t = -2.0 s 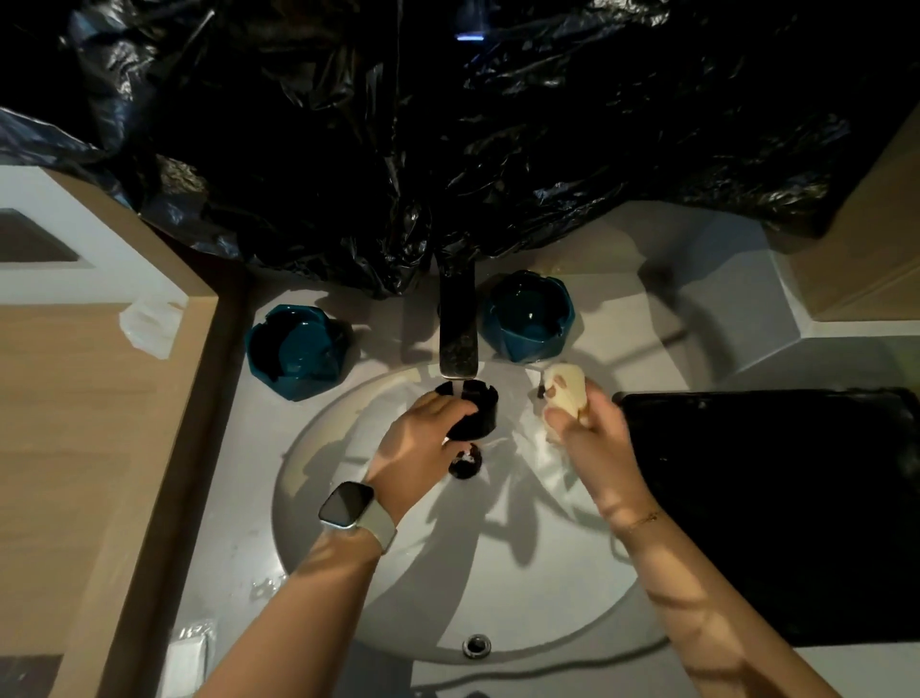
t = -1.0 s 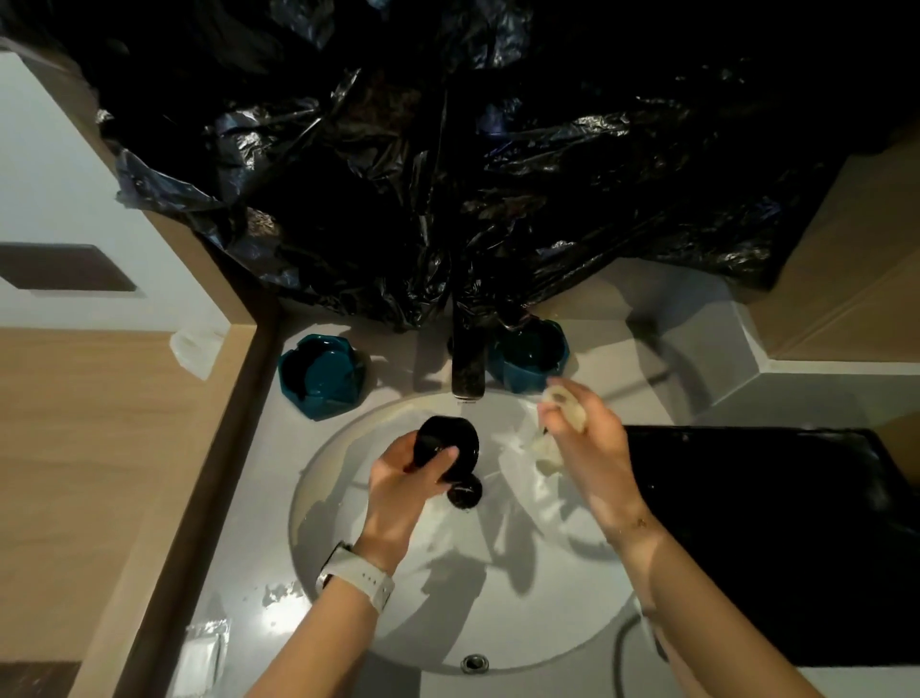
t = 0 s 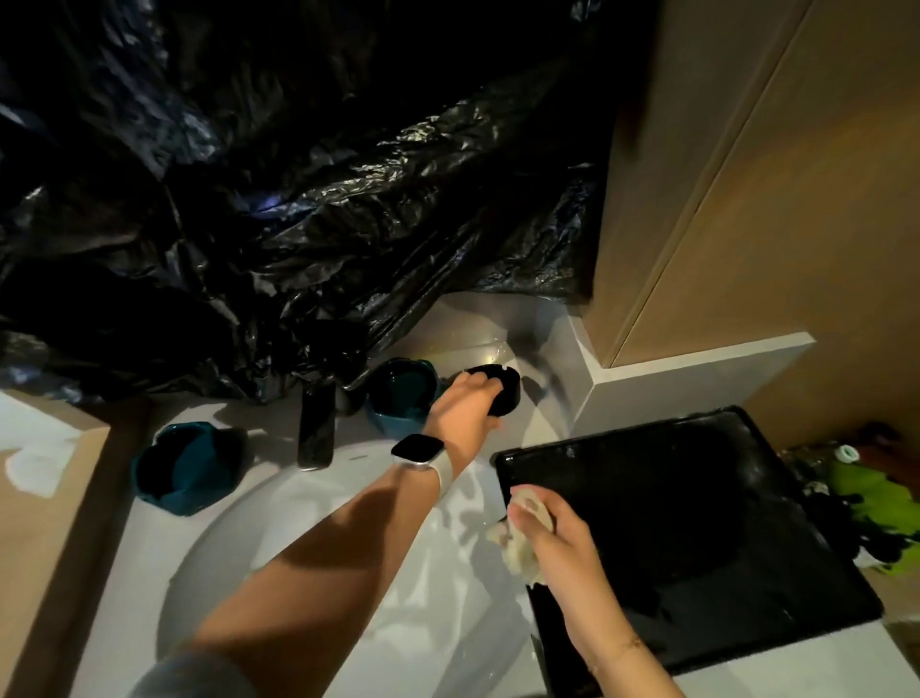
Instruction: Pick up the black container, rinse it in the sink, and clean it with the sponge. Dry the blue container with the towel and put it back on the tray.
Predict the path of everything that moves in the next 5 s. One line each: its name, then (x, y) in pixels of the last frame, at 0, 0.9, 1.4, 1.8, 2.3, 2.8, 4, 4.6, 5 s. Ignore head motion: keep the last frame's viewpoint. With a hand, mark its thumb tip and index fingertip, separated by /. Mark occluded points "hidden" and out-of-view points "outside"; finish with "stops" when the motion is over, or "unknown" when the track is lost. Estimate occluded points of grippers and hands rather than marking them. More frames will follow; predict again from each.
cream spotted cloth: (523, 533) (459, 515) (391, 534) (344, 565) (326, 554) (322, 545) (347, 566) (369, 586) (362, 587)
left hand: (496, 413)/(497, 382) (430, 506)/(432, 495) (359, 536)/(352, 530) (356, 595)/(355, 513) (302, 556)/(311, 540) (282, 565)/(309, 548) (325, 568)/(345, 546) (351, 580)/(345, 580) (358, 576)/(342, 576)
right hand: (508, 503)/(505, 488) (463, 522)/(459, 463) (428, 514)/(426, 509) (336, 527)/(350, 535) (306, 630)/(317, 565) (310, 560)/(313, 521) (374, 547)/(371, 551) (374, 598)/(377, 609) (365, 620)/(366, 608)

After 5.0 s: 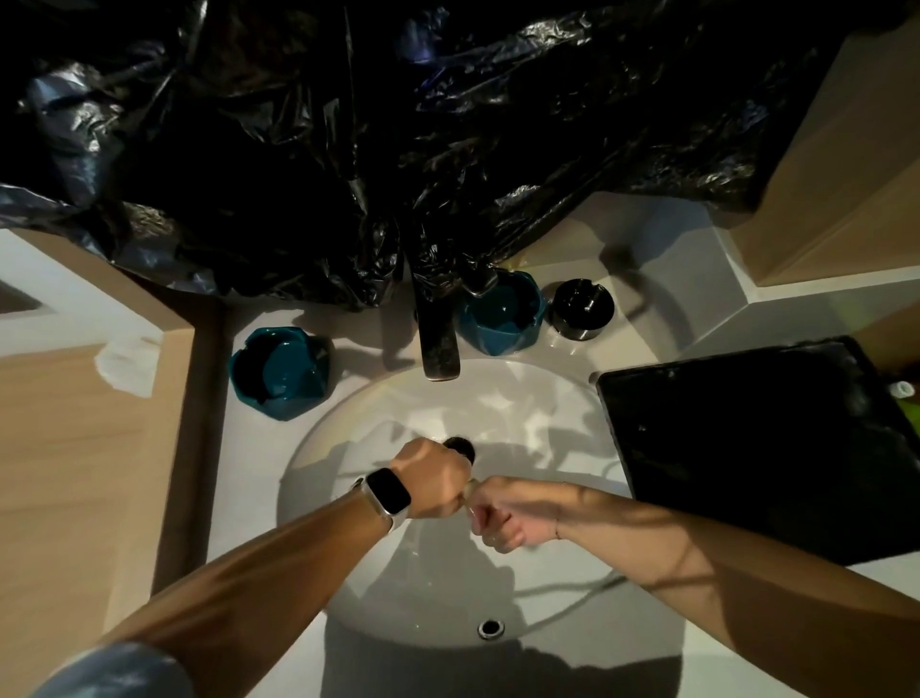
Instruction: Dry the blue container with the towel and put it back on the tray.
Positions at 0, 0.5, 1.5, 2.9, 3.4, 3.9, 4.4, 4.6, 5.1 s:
cream spotted cloth: (470, 494) (496, 477) (518, 474) (479, 510) (496, 488) (565, 503) (617, 546) (628, 543) (621, 540)
teal faceted bowl: (280, 371) (280, 371) (280, 371) (280, 371) (279, 366) (371, 447) (492, 460) (495, 456) (505, 491)
left hand: (461, 483)/(442, 482) (502, 500)/(490, 452) (414, 499)/(444, 488) (407, 401)/(406, 404) (280, 380)/(267, 393) (363, 452)/(352, 451) (500, 504)/(483, 435) (484, 494)/(485, 430) (504, 458)/(493, 464)
right hand: (478, 522)/(483, 512) (502, 500)/(510, 494) (597, 455)/(605, 464) (478, 437)/(453, 461) (507, 441)/(464, 437) (606, 510)/(550, 452) (624, 515)/(615, 481) (650, 528)/(631, 499) (605, 601)/(582, 526)

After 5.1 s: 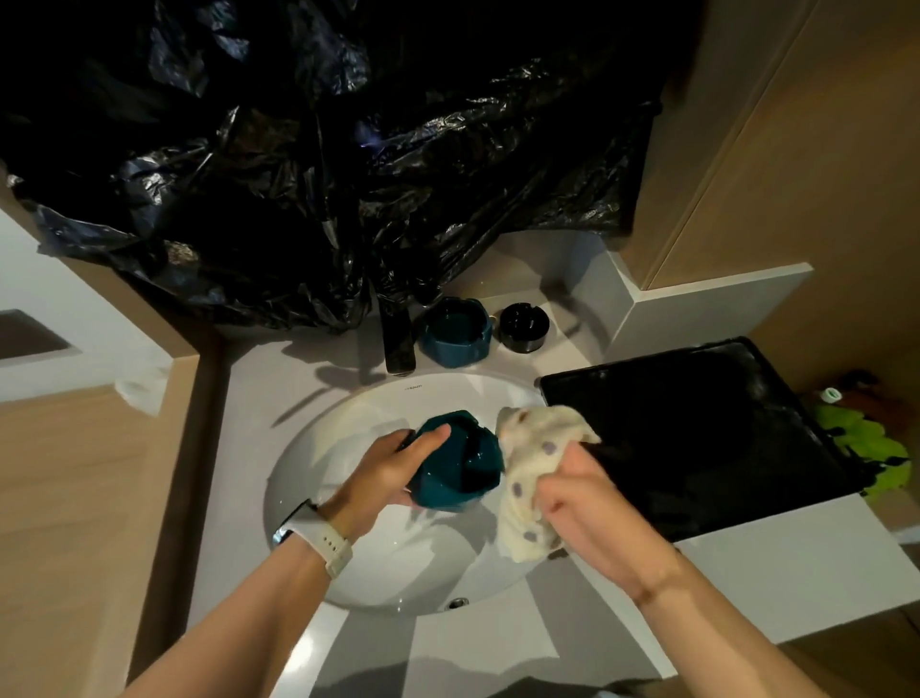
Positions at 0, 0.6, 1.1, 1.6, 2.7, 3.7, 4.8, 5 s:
cream spotted cloth: (535, 472) (477, 474) (446, 466) (458, 497) (513, 469) (522, 483) (536, 473) (528, 475)
teal faceted bowl: (454, 461) (457, 442) (425, 418) (446, 452) (491, 444) (499, 448) (506, 433) (514, 427)
left hand: (448, 426)/(446, 443) (458, 405)/(472, 436) (412, 418)/(460, 416) (445, 423)/(475, 447) (477, 413)/(517, 433) (481, 420)/(522, 436) (487, 400)/(525, 416) (498, 407)/(540, 426)
right hand: (523, 518)/(506, 467) (461, 474)/(459, 463) (419, 415)/(411, 434) (442, 494)/(426, 472) (486, 478)/(507, 488) (503, 480)/(504, 500) (511, 493)/(514, 477) (505, 441)/(510, 479)

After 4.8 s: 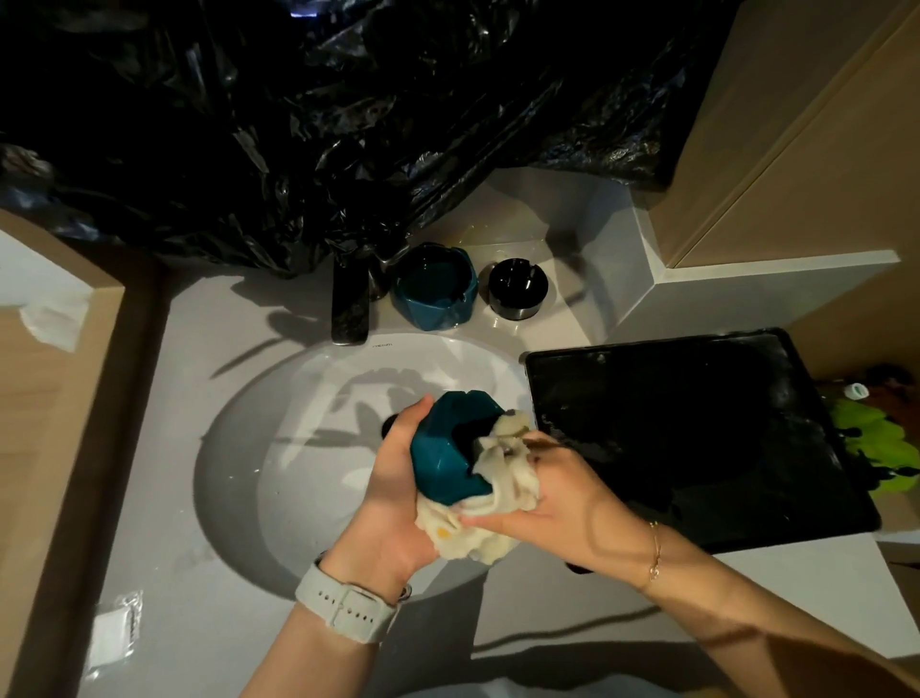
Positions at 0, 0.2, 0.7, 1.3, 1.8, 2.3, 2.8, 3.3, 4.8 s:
cream spotted cloth: (492, 492) (478, 502) (559, 374) (491, 443) (482, 460) (469, 425) (478, 468) (485, 446) (491, 432)
teal faceted bowl: (457, 448) (468, 441) (451, 467) (466, 504) (453, 508) (432, 495) (436, 474) (436, 462) (451, 502)
left hand: (444, 396)/(492, 415) (457, 406)/(508, 431) (422, 408)/(490, 430) (440, 431)/(497, 459) (437, 439)/(482, 474) (432, 432)/(438, 416) (426, 425)/(421, 415) (432, 426)/(410, 393) (453, 478)/(444, 444)
right hand: (454, 518)/(467, 490) (449, 466)/(460, 495) (534, 373)/(522, 369) (460, 460)/(489, 407) (449, 461)/(476, 472) (468, 438)/(484, 439) (455, 463)/(456, 481) (465, 453)/(447, 455) (484, 450)/(496, 457)

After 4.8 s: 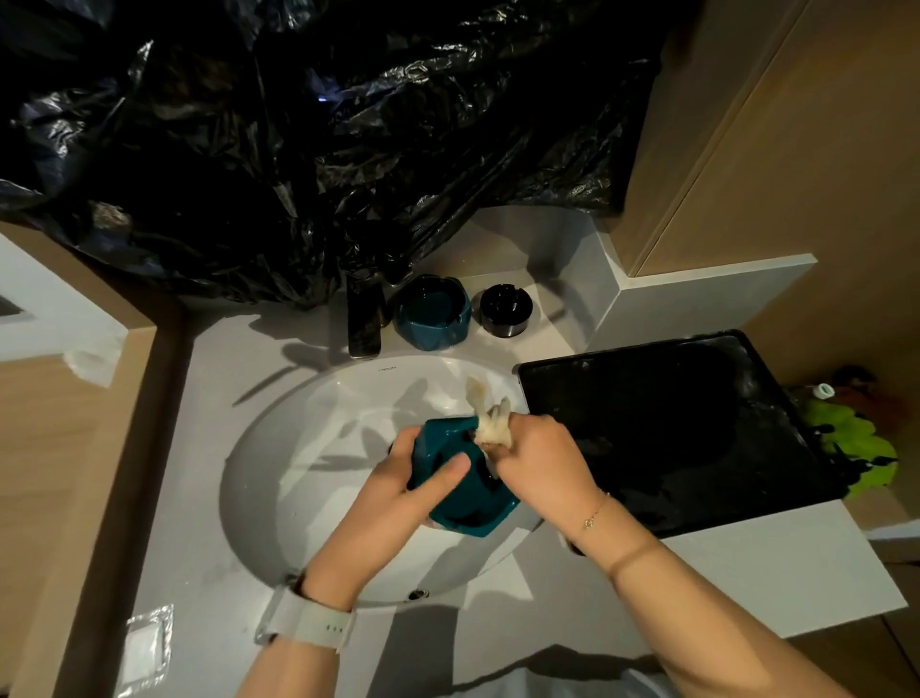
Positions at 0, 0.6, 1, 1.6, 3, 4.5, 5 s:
cream spotted cloth: (493, 425) (498, 426) (472, 454) (489, 480) (497, 411) (533, 431) (504, 400)
teal faceted bowl: (464, 476) (467, 477) (461, 520) (463, 506) (484, 485) (498, 455) (480, 454)
left hand: (465, 451)/(454, 430) (454, 441)/(442, 438) (468, 446)/(459, 438) (451, 450)/(440, 442) (455, 424)/(462, 426) (510, 469)/(489, 466) (454, 430)/(467, 449)
right hand: (489, 440)/(499, 448) (475, 439)/(478, 439) (471, 470)/(481, 478) (476, 474)/(493, 488) (514, 399)/(479, 402) (497, 407)/(478, 424) (493, 401)/(473, 396)

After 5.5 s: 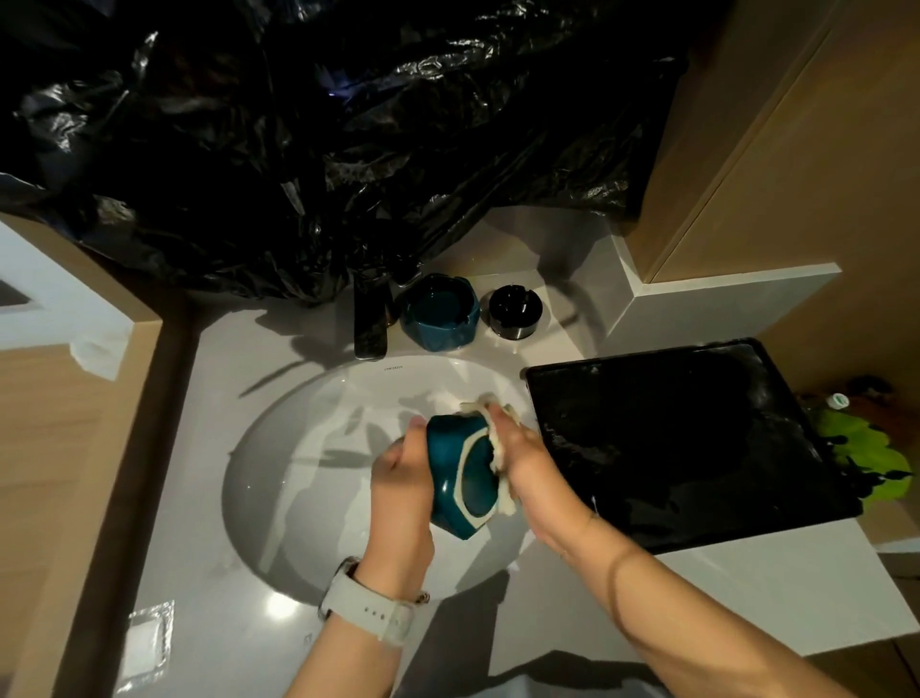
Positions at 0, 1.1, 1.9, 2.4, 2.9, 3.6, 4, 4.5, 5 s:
cream spotted cloth: (497, 449) (454, 458) (487, 417) (507, 510) (509, 462) (512, 457) (526, 447) (514, 470) (513, 500)
teal faceted bowl: (461, 474) (429, 468) (459, 467) (480, 466) (465, 465) (468, 431) (477, 434) (491, 497) (496, 443)
left hand: (419, 420)/(446, 442) (410, 421)/(455, 429) (451, 447)/(490, 427) (462, 424)/(482, 448) (451, 402)/(474, 419) (467, 385)/(466, 384) (462, 396)/(491, 411) (486, 400)/(532, 428) (479, 384)/(524, 418)
right hand: (480, 410)/(466, 422) (454, 452)/(440, 410) (477, 440)/(466, 396) (504, 433)/(483, 428) (490, 418)/(474, 418) (508, 393)/(492, 414) (529, 401)/(486, 406) (481, 437)/(476, 448) (494, 496)/(503, 494)

